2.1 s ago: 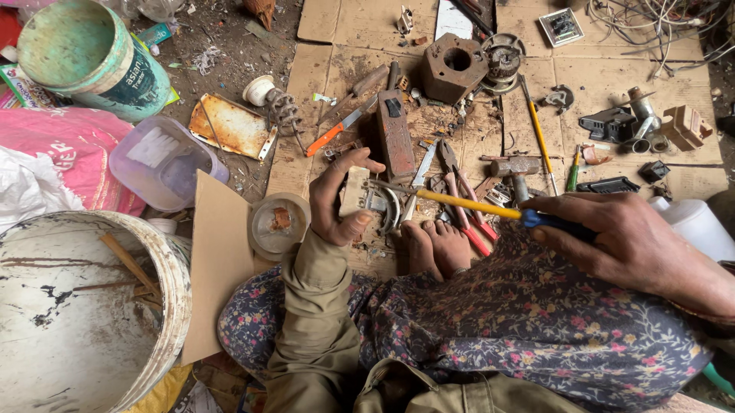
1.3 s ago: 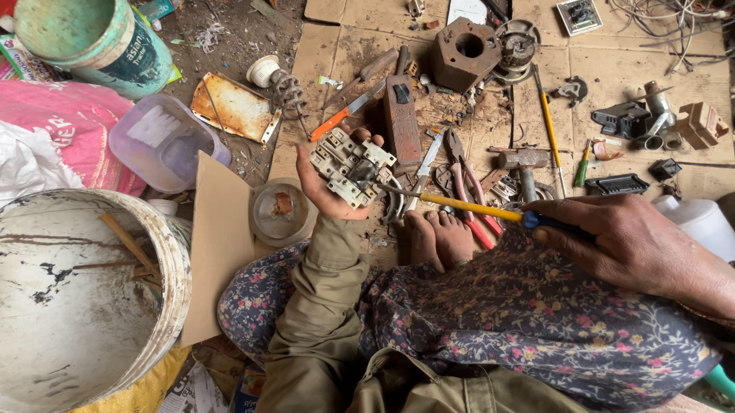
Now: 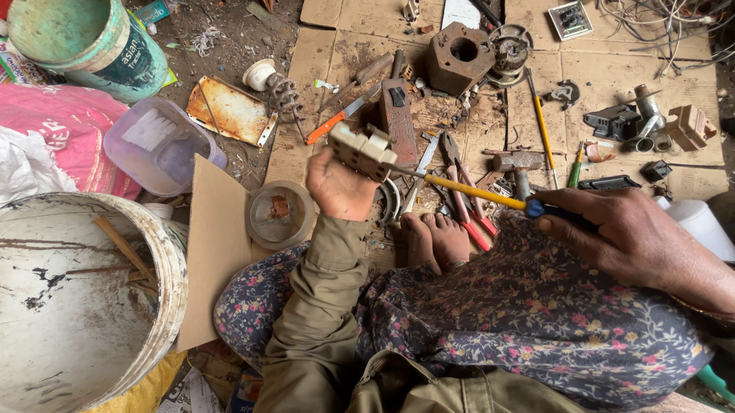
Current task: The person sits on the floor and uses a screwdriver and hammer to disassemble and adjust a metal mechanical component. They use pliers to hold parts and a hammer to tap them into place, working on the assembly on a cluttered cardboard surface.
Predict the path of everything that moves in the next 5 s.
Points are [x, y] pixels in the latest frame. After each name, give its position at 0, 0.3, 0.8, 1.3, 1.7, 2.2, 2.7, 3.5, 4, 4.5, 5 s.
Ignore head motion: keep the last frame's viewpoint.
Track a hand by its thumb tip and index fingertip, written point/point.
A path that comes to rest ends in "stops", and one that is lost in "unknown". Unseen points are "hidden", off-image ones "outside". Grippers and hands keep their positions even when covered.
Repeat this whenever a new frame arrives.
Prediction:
white electrical switch block: [362, 150] [352, 138] [354, 153] [360, 155] [362, 159] [379, 142] [401, 156] [405, 158] [403, 153] [432, 131] [462, 107]
yellow screwdriver with blue handle: [496, 197] [503, 184] [502, 190] [500, 193] [542, 151] [560, 156] stops
metal hammer: [519, 170] [519, 170] [519, 170] [519, 170] [519, 170] [519, 170] [523, 178] [535, 129] [492, 133] [459, 142] [487, 158]
left hand: [326, 150]/[344, 135] [344, 141]/[346, 133] [340, 142]/[336, 130] [325, 145]/[343, 129] [338, 158]/[343, 144] [363, 144]/[361, 140] [396, 161]/[395, 142] [413, 182]/[385, 128] [417, 180]/[382, 125] [413, 175]/[383, 124] [410, 173]/[404, 161]
right hand: [539, 228]/[536, 199] [551, 216]/[554, 191] [544, 222]/[546, 196] [542, 224]/[543, 196] [563, 179]/[566, 169] [526, 215]/[533, 188] [518, 218]/[531, 214] [522, 197]/[524, 186] [491, 195]/[490, 190] [470, 190]/[476, 191] [489, 205]/[492, 211]

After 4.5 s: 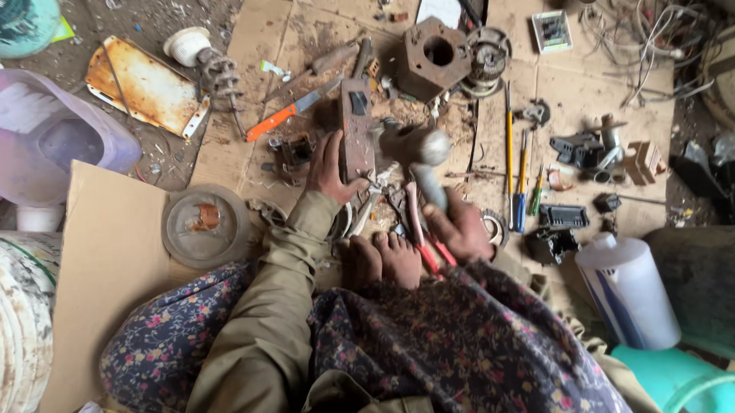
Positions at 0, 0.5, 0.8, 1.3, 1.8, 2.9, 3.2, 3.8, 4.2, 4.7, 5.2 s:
white electrical switch block: [393, 137] [428, 115] stops
metal hammer: [420, 163] [449, 180] [458, 183] [460, 189] [458, 206] [455, 213] [452, 213] [472, 199] [468, 208] stops
white switch fragment: hidden hidden hidden [389, 170] [241, 85] [251, 80] stops
small metal terminal: hidden hidden hidden hidden hidden hidden [381, 197] [383, 200] [389, 207] [405, 202] [396, 199]
left hand: [370, 180]/[340, 121] [367, 176]/[361, 162] [377, 178]/[378, 184] [393, 178]/[398, 154] [229, 69]/[243, 73] [367, 205]/[369, 197] [383, 199]/[385, 192] [384, 195]/[388, 191] [395, 206]/[396, 202] [402, 201]/[399, 199] [394, 195]/[390, 199]
right hand: [428, 209]/[434, 207] [446, 224]/[449, 228] [450, 228]/[450, 233] [449, 234]/[449, 239] [446, 236]/[444, 244] [435, 239]/[442, 239] [434, 240]/[441, 238] [444, 209]/[443, 197] [405, 199]/[407, 187] [406, 207]/[399, 194] [402, 212]/[393, 199]

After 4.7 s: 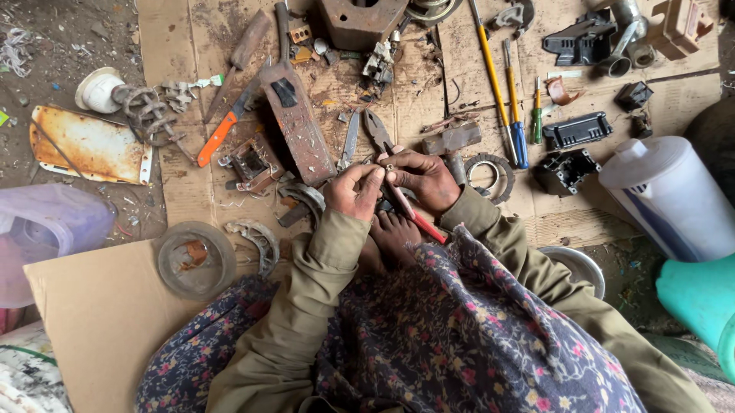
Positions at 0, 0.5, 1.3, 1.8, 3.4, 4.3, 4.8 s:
small metal terminal: [386, 169] [374, 171] [386, 190] hidden [358, 197] [399, 175] [407, 169]
left hand: [381, 170]/[380, 167] [368, 169]/[367, 173] [381, 182]/[379, 181] [397, 237]/[394, 234] [356, 196]/[354, 189] [395, 176]/[399, 167] [400, 174]/[397, 165]
right hand: [389, 175]/[379, 161] [385, 181]/[373, 169] [394, 198]/[390, 191] [411, 238]/[403, 232] [380, 228]/[383, 204] [442, 107]/[440, 105] [409, 182]/[408, 164]

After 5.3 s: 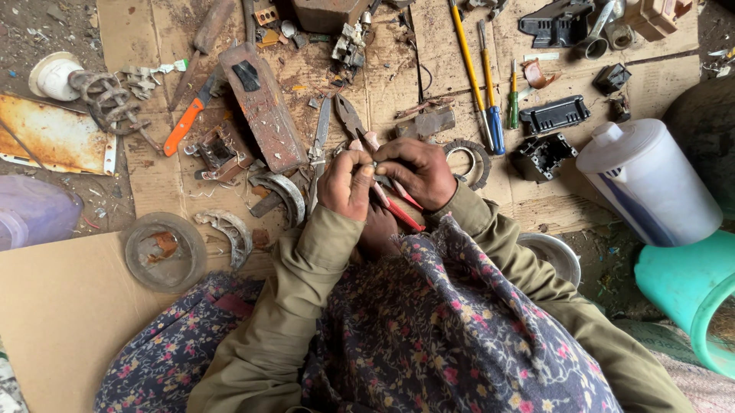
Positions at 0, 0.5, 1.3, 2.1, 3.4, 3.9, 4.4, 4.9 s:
pink-handled pliers: [364, 141] [364, 141] [364, 142] [371, 196] [364, 210] [362, 208] [340, 210] [320, 225]
small metal terminal: [374, 166] [351, 173] [321, 151] [304, 153] [299, 168] [296, 158] [289, 149] [258, 168]
left hand: [368, 165]/[366, 162] [343, 174]/[345, 165] [313, 158]/[321, 141] [296, 153]/[305, 144] [286, 174]/[320, 154] [286, 147]/[307, 149] [279, 160]/[292, 131] [271, 161]/[287, 168]
right hand: [380, 171]/[380, 161] [400, 158]/[394, 152] [354, 178]/[367, 153] [433, 225]/[404, 220] [394, 233]/[380, 232] [413, 237]/[388, 232] [384, 243]/[363, 240] [352, 257]/[340, 246]

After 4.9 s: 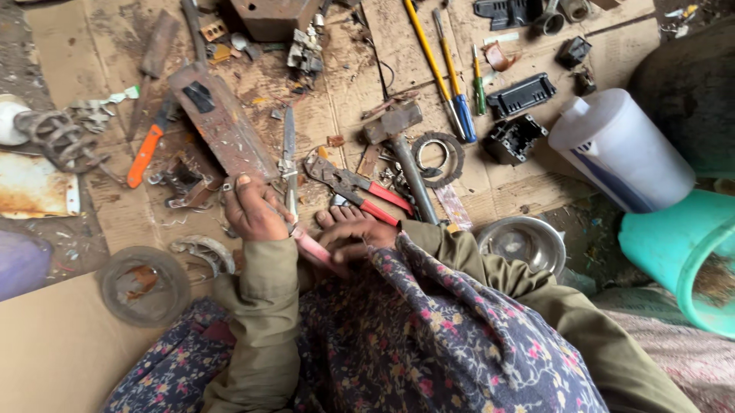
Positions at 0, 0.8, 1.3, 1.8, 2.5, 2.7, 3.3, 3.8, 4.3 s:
yellow screwdriver with blue handle: [454, 76] [446, 92] [331, 151] [307, 167] [319, 153] [350, 121] [367, 89] [370, 107] [363, 101]
pink-handled pliers: [299, 235] [298, 234] [313, 239] [310, 248] [311, 200] [319, 152] [329, 196] [312, 196] [310, 172]
small metal terminal: [227, 186] hidden hidden hidden hidden hidden [352, 120] [362, 142] [355, 135]
left hand: [240, 177]/[259, 182] [240, 172]/[271, 169] [261, 176]/[296, 171] [285, 205]/[308, 189] [227, 146]/[249, 128] [339, 149]/[328, 130] [325, 211]/[320, 170] [321, 218]/[305, 183] [321, 201]/[307, 168]
right hand: [338, 261]/[325, 251] [444, 105]/[456, 101] [335, 186]/[338, 163] [324, 196]/[324, 182] [324, 181]/[315, 181] [335, 147]/[333, 139] [358, 125]/[359, 116] [365, 145]/[365, 133] [362, 141]/[362, 131]

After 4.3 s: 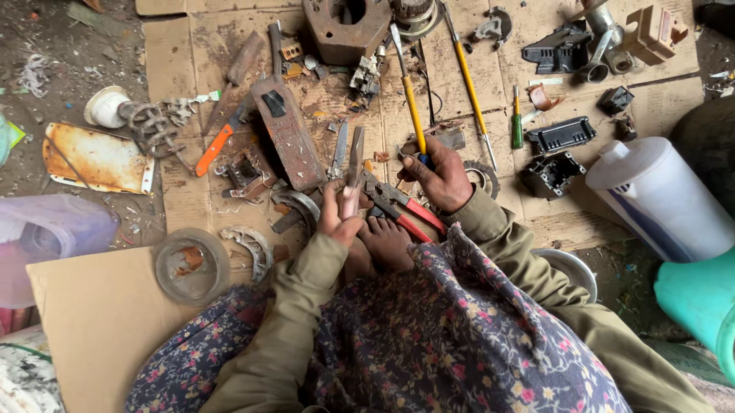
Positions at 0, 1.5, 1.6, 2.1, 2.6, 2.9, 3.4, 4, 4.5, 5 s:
yellow screwdriver with blue handle: [417, 124] [403, 121] [410, 118] [420, 115] [402, 203] [384, 184] [389, 178] [388, 178] [378, 163] [380, 164]
pink-handled pliers: [351, 186] [370, 200] [370, 199] [361, 198] [316, 187] [306, 192] stops
small metal terminal: [401, 156] [397, 145] [394, 142] [384, 138] [322, 124] [307, 136] [314, 144] stops
left hand: [358, 214]/[349, 182] [358, 249]/[368, 216] [359, 247]/[370, 211] [352, 238]/[362, 199] [326, 233]/[311, 190] [319, 237]/[304, 200] [319, 245]/[304, 208] [321, 244]/[306, 210] [316, 241]/[301, 210] [314, 238]/[296, 207]
right hand: [407, 161]/[406, 153] [403, 155]/[408, 144] [405, 153]/[409, 142] [409, 153]/[410, 143] [430, 237]/[419, 202] [418, 211]/[407, 188] [423, 205]/[415, 182] [420, 203]/[409, 177] [430, 179]/[397, 159] [412, 184]/[403, 168]

